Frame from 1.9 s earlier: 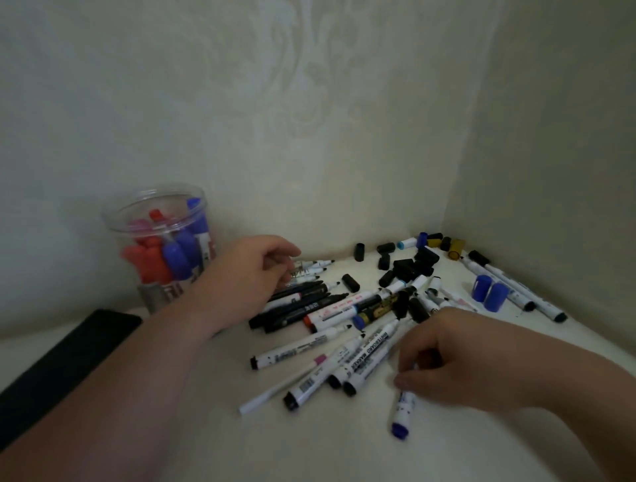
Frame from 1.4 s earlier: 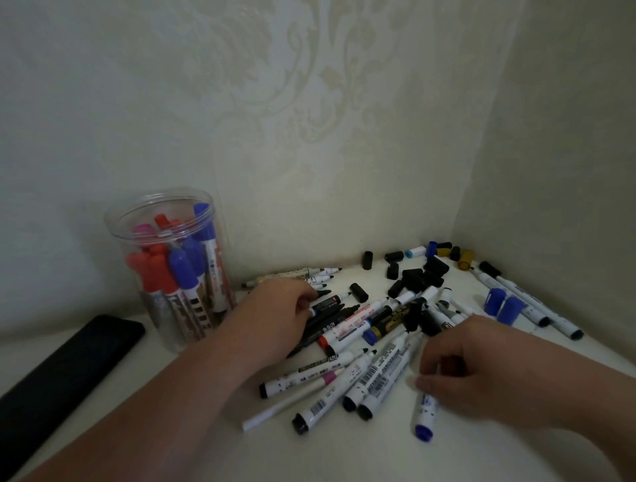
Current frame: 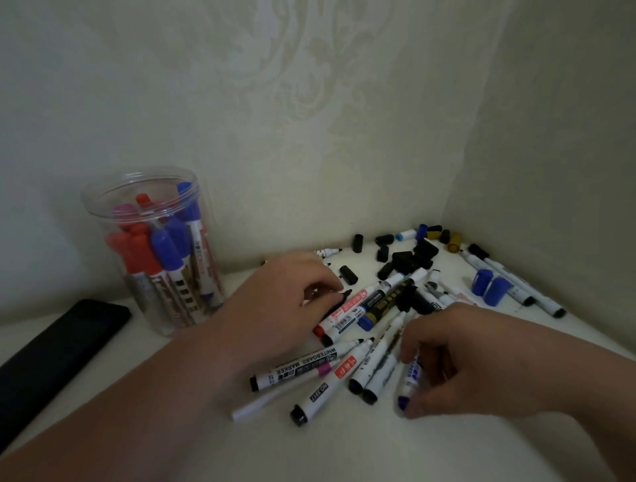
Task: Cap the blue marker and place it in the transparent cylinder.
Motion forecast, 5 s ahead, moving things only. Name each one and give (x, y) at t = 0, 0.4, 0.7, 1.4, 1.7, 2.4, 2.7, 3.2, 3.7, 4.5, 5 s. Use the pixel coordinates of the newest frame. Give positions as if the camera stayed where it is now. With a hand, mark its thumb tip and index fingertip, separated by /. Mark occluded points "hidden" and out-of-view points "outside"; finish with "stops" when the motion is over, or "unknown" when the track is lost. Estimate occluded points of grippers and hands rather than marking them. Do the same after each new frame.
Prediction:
black and gold marker with blue end: (383, 305) (400, 293) (393, 276) (394, 260) (386, 269) (376, 285) (375, 295) (372, 297) (373, 290) (399, 280) (382, 287)
white marker with blue lettering: (412, 376) (410, 373) (418, 358) stops
large blue marker cap: (481, 282) (481, 282) (481, 282) (483, 276) (480, 273) (457, 292) (443, 312) (441, 318) (449, 300) (499, 281) (433, 279)
large blue marker cap: (496, 290) (496, 290) (496, 290) (493, 282) (494, 276) (438, 266) (423, 286) (416, 289) (416, 275) (475, 256) (426, 250)
left hand: (342, 290)/(345, 288) (390, 304)/(381, 300) (387, 291)/(365, 297) (386, 264)/(408, 253) (391, 277)/(402, 266) (411, 287)/(416, 261) (415, 299)/(418, 278) (407, 296)/(413, 281) (404, 278)/(407, 303) (434, 279)/(435, 303) (422, 288)/(432, 281)
right hand: (399, 416)/(399, 368) (403, 398)/(400, 361) (425, 351)/(419, 335) (470, 279)/(463, 268) (472, 278)/(473, 264) (440, 273)/(432, 263) (433, 294)/(419, 279) (419, 284)/(413, 296) (433, 283)/(424, 275) (501, 243)/(485, 235) (436, 254)/(429, 240)

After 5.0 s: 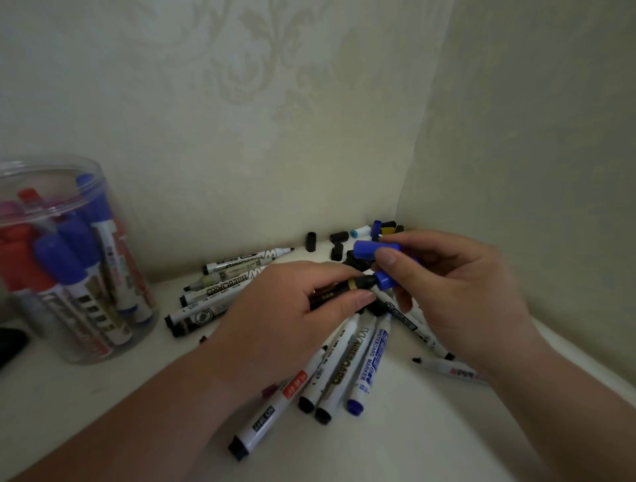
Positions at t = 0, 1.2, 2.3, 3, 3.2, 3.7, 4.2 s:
black and gold marker with blue end: (328, 293) (316, 302) (336, 301) (330, 300) (325, 298) (318, 298) (308, 293)
large blue marker cap: (384, 280) (366, 294) (379, 292) (361, 291) (373, 284) (366, 287) (354, 286)
large blue marker cap: (376, 249) (420, 317) (363, 242) (351, 249) (396, 224) (422, 321) (394, 321)
left hand: (372, 292)/(382, 283) (363, 306)/(361, 283) (371, 302)/(377, 281) (370, 295)/(375, 280) (365, 292)/(364, 283) (355, 298)/(355, 287) (341, 295)/(348, 272)
right hand: (386, 254)/(379, 238) (378, 281)/(372, 296) (380, 241)/(373, 242) (363, 251)/(357, 246) (416, 224)/(406, 231) (381, 279)/(367, 277) (364, 254)/(362, 300)

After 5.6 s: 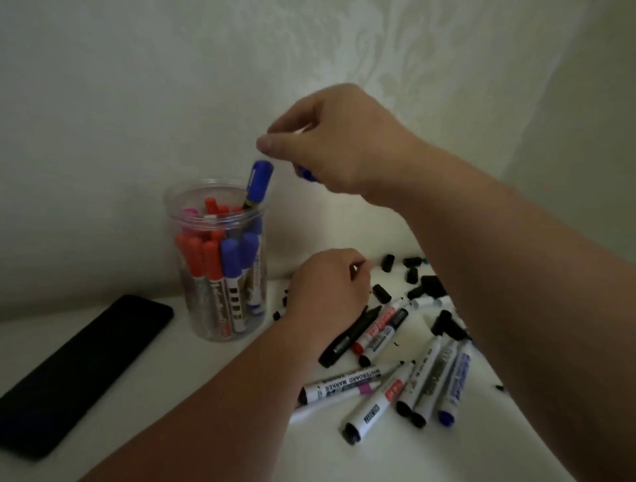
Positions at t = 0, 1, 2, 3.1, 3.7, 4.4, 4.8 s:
white marker with blue lettering: (457, 383) (460, 365) (448, 332) (424, 298) (411, 280) (430, 299) (439, 305)
large blue marker cap: (307, 174) (548, 300) (519, 322) (541, 338) (533, 339) stops
small blue marker cap: (454, 258) (454, 258) (454, 258) (454, 258) (472, 264) (510, 277) (519, 282)
left hand: (366, 257)/(367, 271) (473, 365)/(444, 361) (483, 336)/(474, 331) (429, 269)/(433, 268) (427, 270)/(435, 269) (452, 293)/(460, 282) (471, 303)/(477, 293)
right hand: (260, 133)/(270, 138) (518, 294)/(513, 283) (474, 311)/(459, 317) (519, 331)/(509, 313) (452, 250)/(452, 246) (509, 279)/(491, 265) (520, 283)/(503, 256)

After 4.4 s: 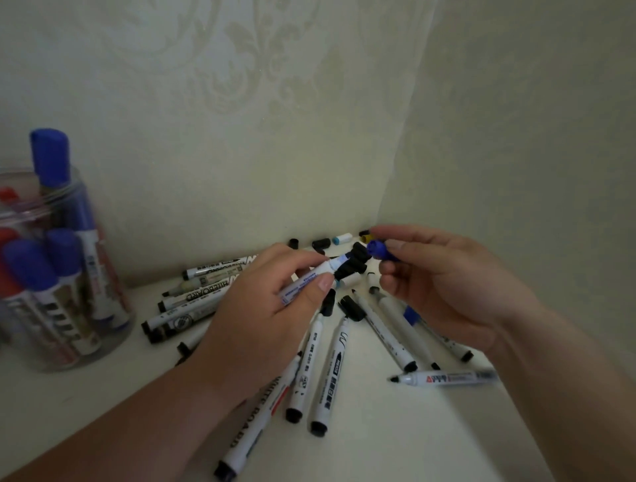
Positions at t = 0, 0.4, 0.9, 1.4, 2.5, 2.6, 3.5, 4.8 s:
white marker with blue lettering: (303, 283) (308, 289) (308, 290) (307, 294) (302, 298) (305, 298) (316, 303) (321, 281)
small blue marker cap: (380, 249) (385, 254) (382, 265) (384, 274) (352, 279) (353, 281) (348, 293) (358, 265)
left hand: (325, 274)/(334, 261) (340, 283)/(348, 271) (338, 282)/(344, 270) (340, 288)/(344, 273) (338, 291)/(343, 274) (340, 291)/(347, 275) (339, 294)/(345, 272) (228, 257)/(231, 267)
right hand: (384, 251)/(369, 239) (391, 255)/(379, 228) (394, 273)/(380, 262) (380, 286)/(376, 272) (355, 287)/(372, 281) (363, 287)/(369, 278) (354, 289)/(370, 299) (360, 267)/(358, 263)

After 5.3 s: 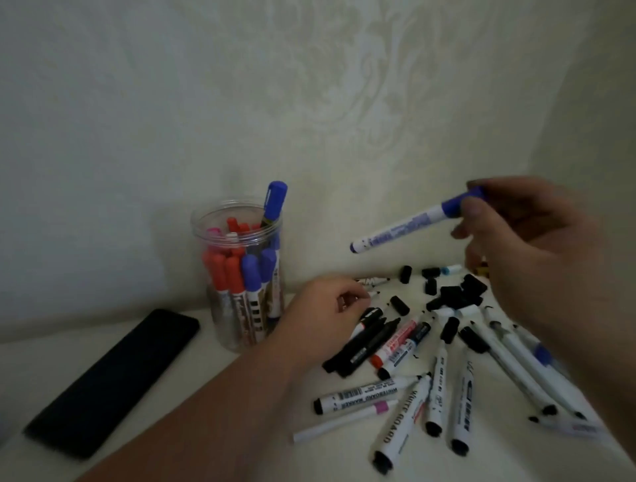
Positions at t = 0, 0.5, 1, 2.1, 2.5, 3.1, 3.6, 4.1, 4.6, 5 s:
white marker with blue lettering: (409, 226) (256, 217) hidden hidden hidden hidden hidden hidden hidden hidden
large blue marker cap: (544, 353) (544, 353) (544, 353) (552, 303) (539, 298) (533, 320) (517, 325) (510, 336) (502, 323) (498, 327)
small blue marker cap: (461, 204) (271, 183) hidden hidden hidden hidden hidden hidden hidden hidden
slim white marker with black band: (404, 350) (404, 350) (404, 350) (444, 319) (459, 337) (456, 329) (441, 328) (441, 339) (436, 332) (431, 331)
left hand: (365, 295)/(372, 293) (376, 304)/(382, 306) (390, 318)/(397, 318) (455, 298)/(462, 285) (472, 324)/(481, 303) (486, 332)/(491, 315) (484, 333)/(489, 311) (487, 343)/(487, 325) (476, 330)/(484, 320) (472, 333)/(474, 319)
right hand: (468, 195)/(466, 182) (266, 160)/(266, 153) (482, 225)/(462, 206) (543, 288)/(532, 282) (546, 285)/(533, 276) (523, 313)/(516, 295) (521, 337)/(514, 314) (512, 335)/(505, 329) (508, 327)/(492, 309) (500, 327)/(494, 323)

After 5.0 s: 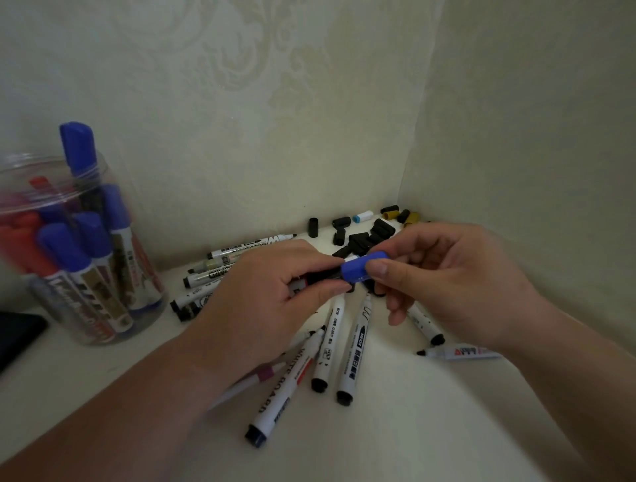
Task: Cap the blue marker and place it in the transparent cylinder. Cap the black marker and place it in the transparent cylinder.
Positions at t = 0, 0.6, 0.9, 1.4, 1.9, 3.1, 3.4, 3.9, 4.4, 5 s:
large blue marker cap: (363, 266) (370, 263) (373, 257) (432, 263) (444, 241) (433, 244) (433, 244) (433, 244) (433, 244) hidden
slim white marker with black band: (303, 283) (314, 285) (315, 279) (303, 283) (312, 299) (312, 305) stops
white marker with red logo: (467, 352) (467, 352) (467, 352) (467, 352) (467, 352) (487, 348) (461, 348) (442, 339) stops
white double-ended marker with grey collar: (432, 301) (432, 301) (432, 301) (432, 301) (432, 301) (432, 301) (440, 297) (453, 290) (426, 254) (294, 235)
white whiteboard marker with barcode: (254, 362) (254, 362) (254, 362) (254, 362) hidden (301, 324) (303, 326) stops
left hand: (347, 277)/(353, 262) (332, 283)/(352, 248) (329, 278)/(347, 254) (313, 286)/(303, 277) (315, 302)/(298, 299) (294, 372)/(267, 360) (317, 315)/(277, 314) (321, 243)/(317, 264) (338, 248)/(337, 264) (300, 229)/(310, 238)
right hand: (372, 266)/(371, 263) (380, 238)/(390, 272) (386, 246)/(380, 255) (429, 253)/(431, 250) (444, 234)/(445, 225) (439, 348)/(447, 340) (415, 321)/(452, 325) (457, 274)/(458, 280) (428, 259)/(437, 268) (358, 241)/(350, 240)

